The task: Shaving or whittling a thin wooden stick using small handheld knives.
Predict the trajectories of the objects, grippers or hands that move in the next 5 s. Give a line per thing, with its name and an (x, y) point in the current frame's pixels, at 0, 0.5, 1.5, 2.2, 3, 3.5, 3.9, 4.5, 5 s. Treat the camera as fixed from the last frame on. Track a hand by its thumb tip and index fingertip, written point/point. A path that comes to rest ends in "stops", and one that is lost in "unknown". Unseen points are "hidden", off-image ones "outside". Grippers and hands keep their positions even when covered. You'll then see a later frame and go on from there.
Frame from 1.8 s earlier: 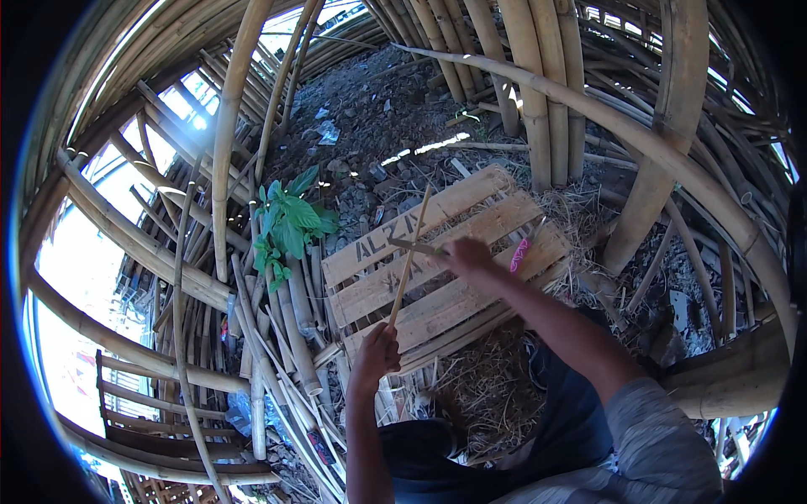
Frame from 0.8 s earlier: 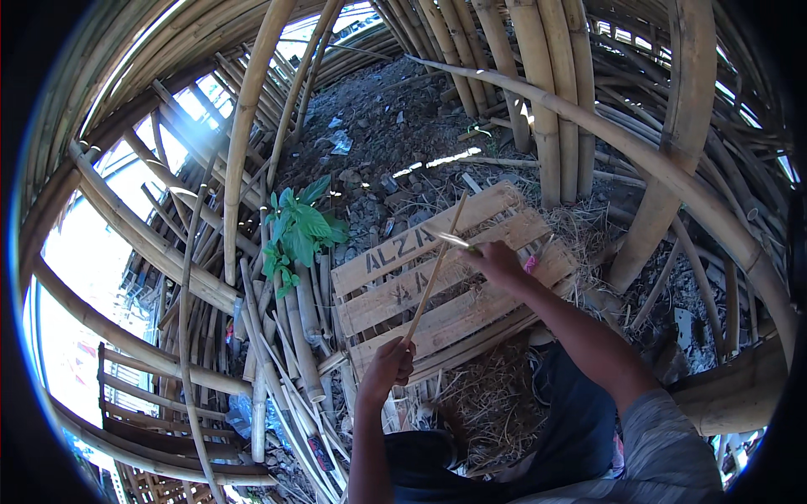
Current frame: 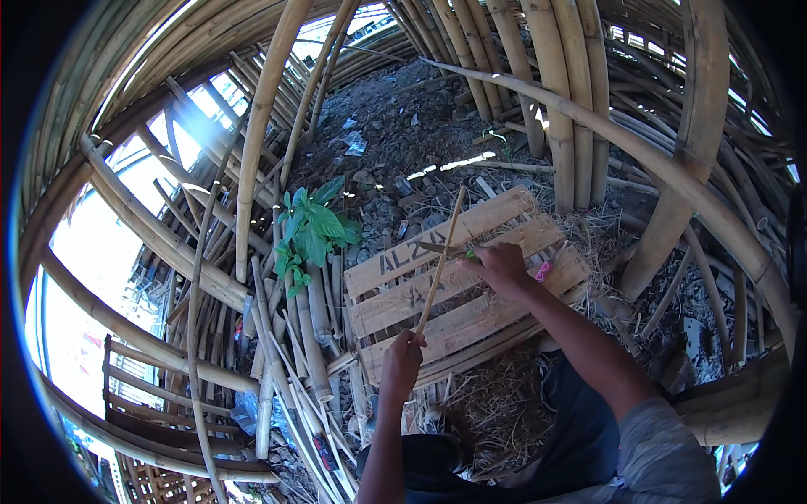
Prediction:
small knife with green handle: (453, 252) (451, 261) (455, 266) (450, 258) (460, 266) (444, 287) (450, 259) (450, 254) (421, 307)
right hand: (458, 263)/(482, 263) (456, 271)/(473, 273) (452, 273)/(477, 291) (457, 273)/(472, 265) (466, 281)/(490, 281) (450, 298)/(469, 295) (452, 271)/(471, 269) (450, 266)/(465, 265) (430, 306)/(449, 302)

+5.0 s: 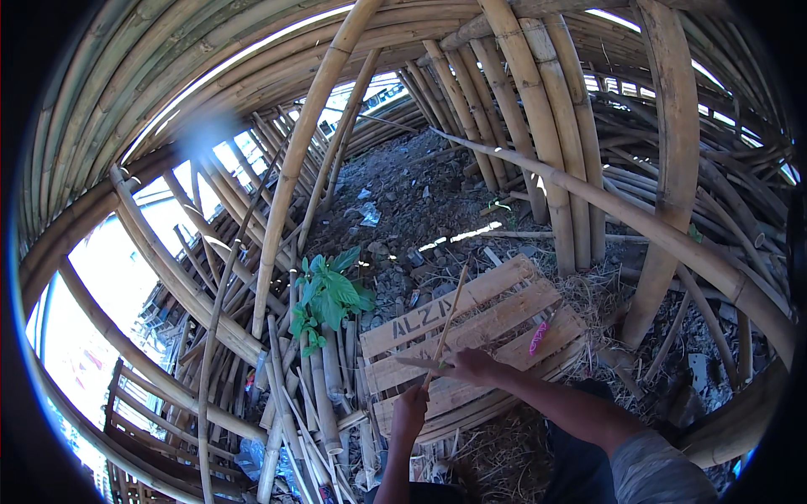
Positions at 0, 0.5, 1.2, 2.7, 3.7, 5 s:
thin bamboo stick: (440, 346) (419, 344) (437, 351) (431, 348) (432, 349) (452, 357)
small knife with green handle: (431, 365) (520, 290) (488, 297) (496, 276) (449, 317) (470, 327)
left hand: (424, 388)/(425, 399) (407, 387)/(411, 400) (417, 394)/(416, 403) (410, 402)/(411, 399) (415, 396)/(413, 407) (431, 400)/(429, 410)
right hand: (439, 364)/(458, 362) (512, 296)/(528, 304) (475, 318)/(492, 322) (487, 296)/(502, 311) (453, 333)/(471, 333) (472, 341)/(491, 352)

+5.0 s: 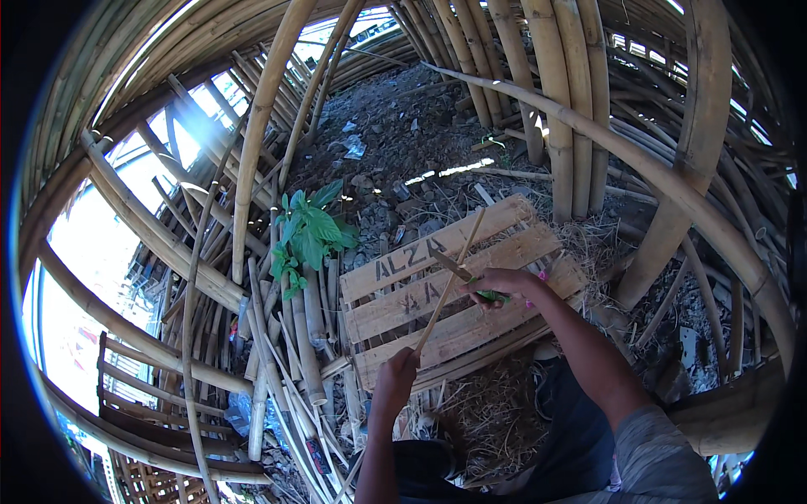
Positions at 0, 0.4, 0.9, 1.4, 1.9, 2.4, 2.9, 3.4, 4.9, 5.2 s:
thin bamboo stick: (440, 306) (435, 303) (423, 305) (427, 302) (428, 300) (411, 299) (440, 305) (445, 306) (422, 302) (426, 308)
small knife with green handle: (460, 272) (455, 271) (433, 299) (454, 262) (450, 268) (448, 270) (460, 250) (464, 246) (436, 276) (435, 288)
left hand: (416, 354)/(413, 365) (414, 352)/(412, 363) (404, 352)/(405, 364) (410, 351)/(411, 364) (410, 351)/(411, 364) (398, 350)/(403, 364) (418, 354)/(416, 360) (424, 350)/(423, 357) (406, 350)/(411, 368) (408, 353)/(413, 370)
right hand: (462, 288)/(481, 302) (460, 285)/(469, 296) (438, 304)/(459, 315) (456, 279)/(471, 278) (454, 272)/(472, 286) (452, 280)/(466, 284) (461, 269)/(470, 253) (469, 262)/(477, 255) (444, 281)/(471, 295) (450, 279)/(476, 290)

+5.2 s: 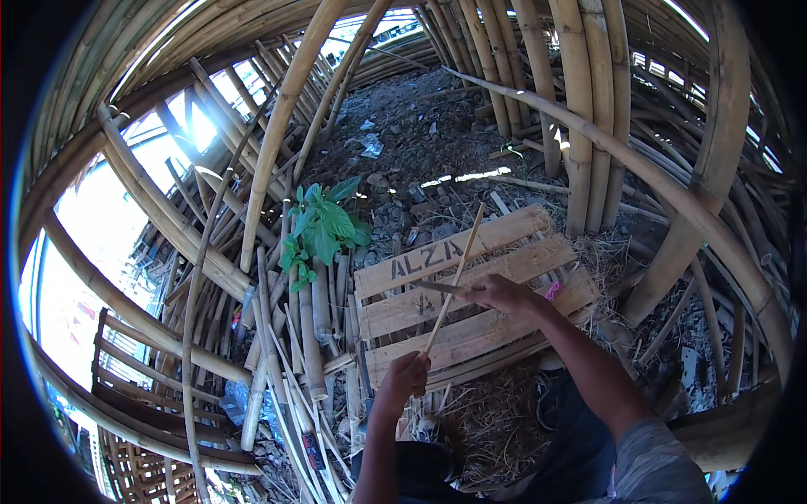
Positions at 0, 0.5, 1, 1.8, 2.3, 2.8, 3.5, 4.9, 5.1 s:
thin bamboo stick: (444, 309) (450, 308) (435, 306) (430, 306) (423, 297) (432, 306) (430, 301) (434, 308) (417, 294)
small knife with green handle: (453, 290) (498, 228) (449, 299) (454, 282) (448, 285) (446, 285) (445, 291) (443, 294) (525, 230)
left hand: (422, 352)/(426, 370) (424, 355)/(426, 373) (415, 352)/(416, 366) (415, 353)/(413, 364) (404, 350)/(406, 360) (414, 356)/(413, 361) (406, 353)/(407, 364) (406, 356)/(403, 362) (392, 353)/(390, 356)
right hand: (468, 282)/(492, 294) (493, 247)/(509, 268) (452, 296)/(479, 303) (470, 277)/(493, 287) (454, 295)/(479, 309) (461, 279)/(481, 289) (459, 287)/(481, 295) (458, 286)/(482, 293) (520, 235)/(535, 256)

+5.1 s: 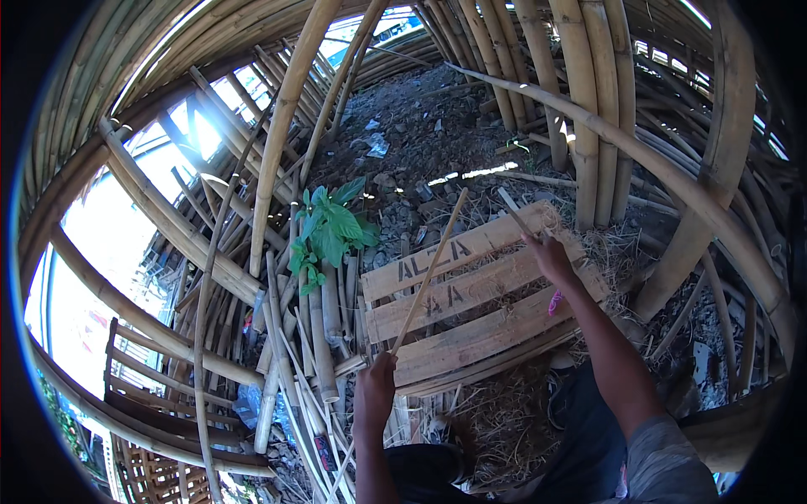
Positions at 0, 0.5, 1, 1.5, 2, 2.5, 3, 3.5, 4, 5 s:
thin bamboo stick: (417, 300) (427, 296) (430, 295) (431, 301) (428, 306) (433, 313) stops
small knife with green handle: (526, 229) (430, 310) (420, 334) (458, 260) (451, 264) (487, 225) (439, 302) (503, 232) (451, 272) (464, 266)
left hand: (394, 360)/(392, 362) (405, 358)/(404, 360) (407, 360)/(406, 361) (405, 360)/(408, 357) (400, 365)/(402, 363) (401, 367)/(402, 366) (410, 366)/(408, 372) stops
right hand: (520, 234)/(537, 255) (440, 318)/(466, 321) (429, 342)/(462, 350) (458, 267)/(478, 295) (454, 269)/(478, 294) (490, 236)/(511, 265) (446, 311)/(476, 322) (502, 236)/(516, 263) (454, 282)/(479, 302) (464, 278)/(491, 295)

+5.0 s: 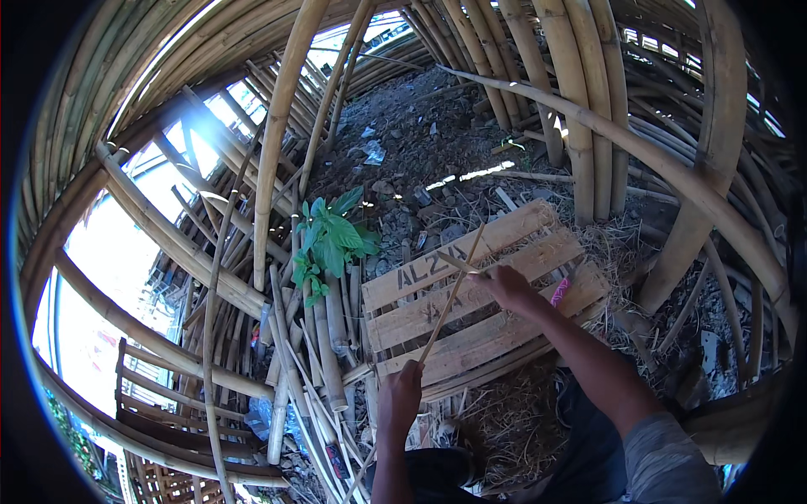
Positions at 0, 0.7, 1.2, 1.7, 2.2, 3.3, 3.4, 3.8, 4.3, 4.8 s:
small knife with green handle: (467, 268) (499, 252) (452, 291) (524, 222) (456, 285) (453, 270) (464, 270) (443, 287) (466, 247) (451, 283)
right hand: (467, 280)/(495, 296) (502, 258)/(517, 268) (465, 303)/(484, 305) (520, 228)/(531, 244) (467, 290)/(484, 299) (456, 282)/(473, 294) (467, 281)/(482, 294) (452, 297)/(469, 304) (472, 256)/(486, 276) (458, 296)/(478, 304)

